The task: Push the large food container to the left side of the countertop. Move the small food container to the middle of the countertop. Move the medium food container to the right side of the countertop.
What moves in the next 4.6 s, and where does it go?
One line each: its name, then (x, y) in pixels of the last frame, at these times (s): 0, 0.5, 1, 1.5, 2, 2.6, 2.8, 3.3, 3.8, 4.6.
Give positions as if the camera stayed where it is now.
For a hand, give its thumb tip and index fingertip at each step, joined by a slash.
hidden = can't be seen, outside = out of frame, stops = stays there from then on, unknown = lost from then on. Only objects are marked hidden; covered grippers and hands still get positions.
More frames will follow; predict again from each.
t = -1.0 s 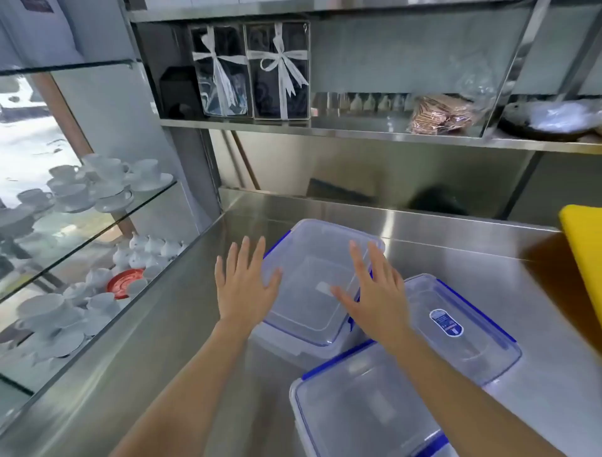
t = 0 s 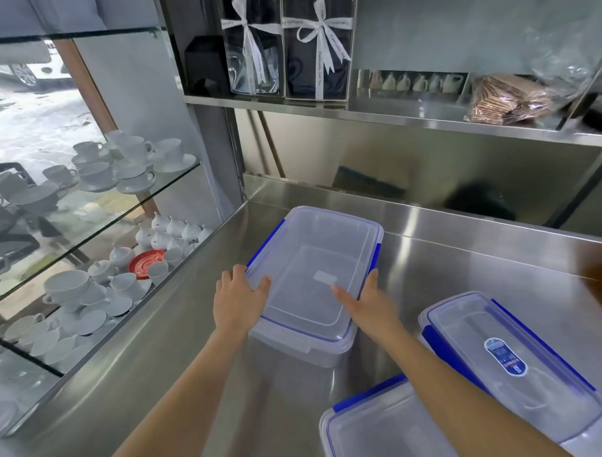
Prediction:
large clear food container with blue clips: (315, 278) (295, 240) (295, 235) (283, 232) stops
small clear food container with blue label: (508, 363) (508, 363) (508, 363) (508, 363) (488, 357) (460, 325) (451, 322) (395, 261) (388, 245) (387, 245)
medium clear food container with blue clips: (386, 429) (386, 429) (386, 429) (386, 429) (386, 429) (386, 429) (386, 429) (386, 429) (386, 429) (394, 438)
left hand: (267, 275)/(246, 269) (254, 236)/(236, 237) (255, 229)/(238, 229) (368, 237)/(347, 208) (448, 339)/(436, 342) (483, 355)/(436, 295) (450, 371)/(411, 287) (389, 286)/(375, 256) (373, 267)/(359, 240) (411, 445)/(407, 389)
right hand: (332, 284)/(361, 265) (306, 239)/(332, 228) (309, 227)/(331, 221) (414, 275)/(434, 259) (527, 354)/(560, 351) (485, 331)/(503, 317) (477, 381)/(488, 312) (413, 294)/(422, 261) (406, 275)/(421, 282) (421, 392)/(421, 364)

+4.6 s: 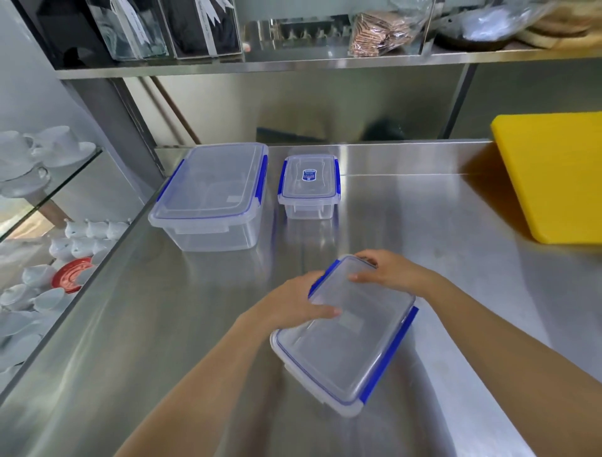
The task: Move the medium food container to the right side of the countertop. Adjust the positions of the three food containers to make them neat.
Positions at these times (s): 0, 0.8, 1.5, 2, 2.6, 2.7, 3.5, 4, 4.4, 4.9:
small clear food container with blue label: (309, 184) (309, 184) (309, 184) (309, 184) (309, 184) (309, 184) (309, 184) (310, 180) (335, 180) (340, 177)
medium clear food container with blue clips: (344, 330) (361, 287) (376, 245) (382, 193) (380, 182) (382, 182) (447, 181) (453, 177) stops
left hand: (343, 311)/(337, 278) (313, 289)/(309, 268) (362, 278)/(346, 251) (390, 233)/(360, 198) (365, 191)/(352, 190) (369, 191)/(358, 190) (419, 178)/(400, 171) (297, 181)/(276, 176) (325, 181)/(311, 180) (328, 179)/(308, 177)
right hand: (347, 276)/(347, 260) (394, 305)/(428, 326) (402, 283)/(403, 244) (398, 220)/(406, 198) (390, 192)/(402, 180) (394, 191)/(405, 180) (470, 177)/(491, 166) (334, 176)/(341, 168) (349, 187)/(353, 174) (356, 182)/(365, 174)

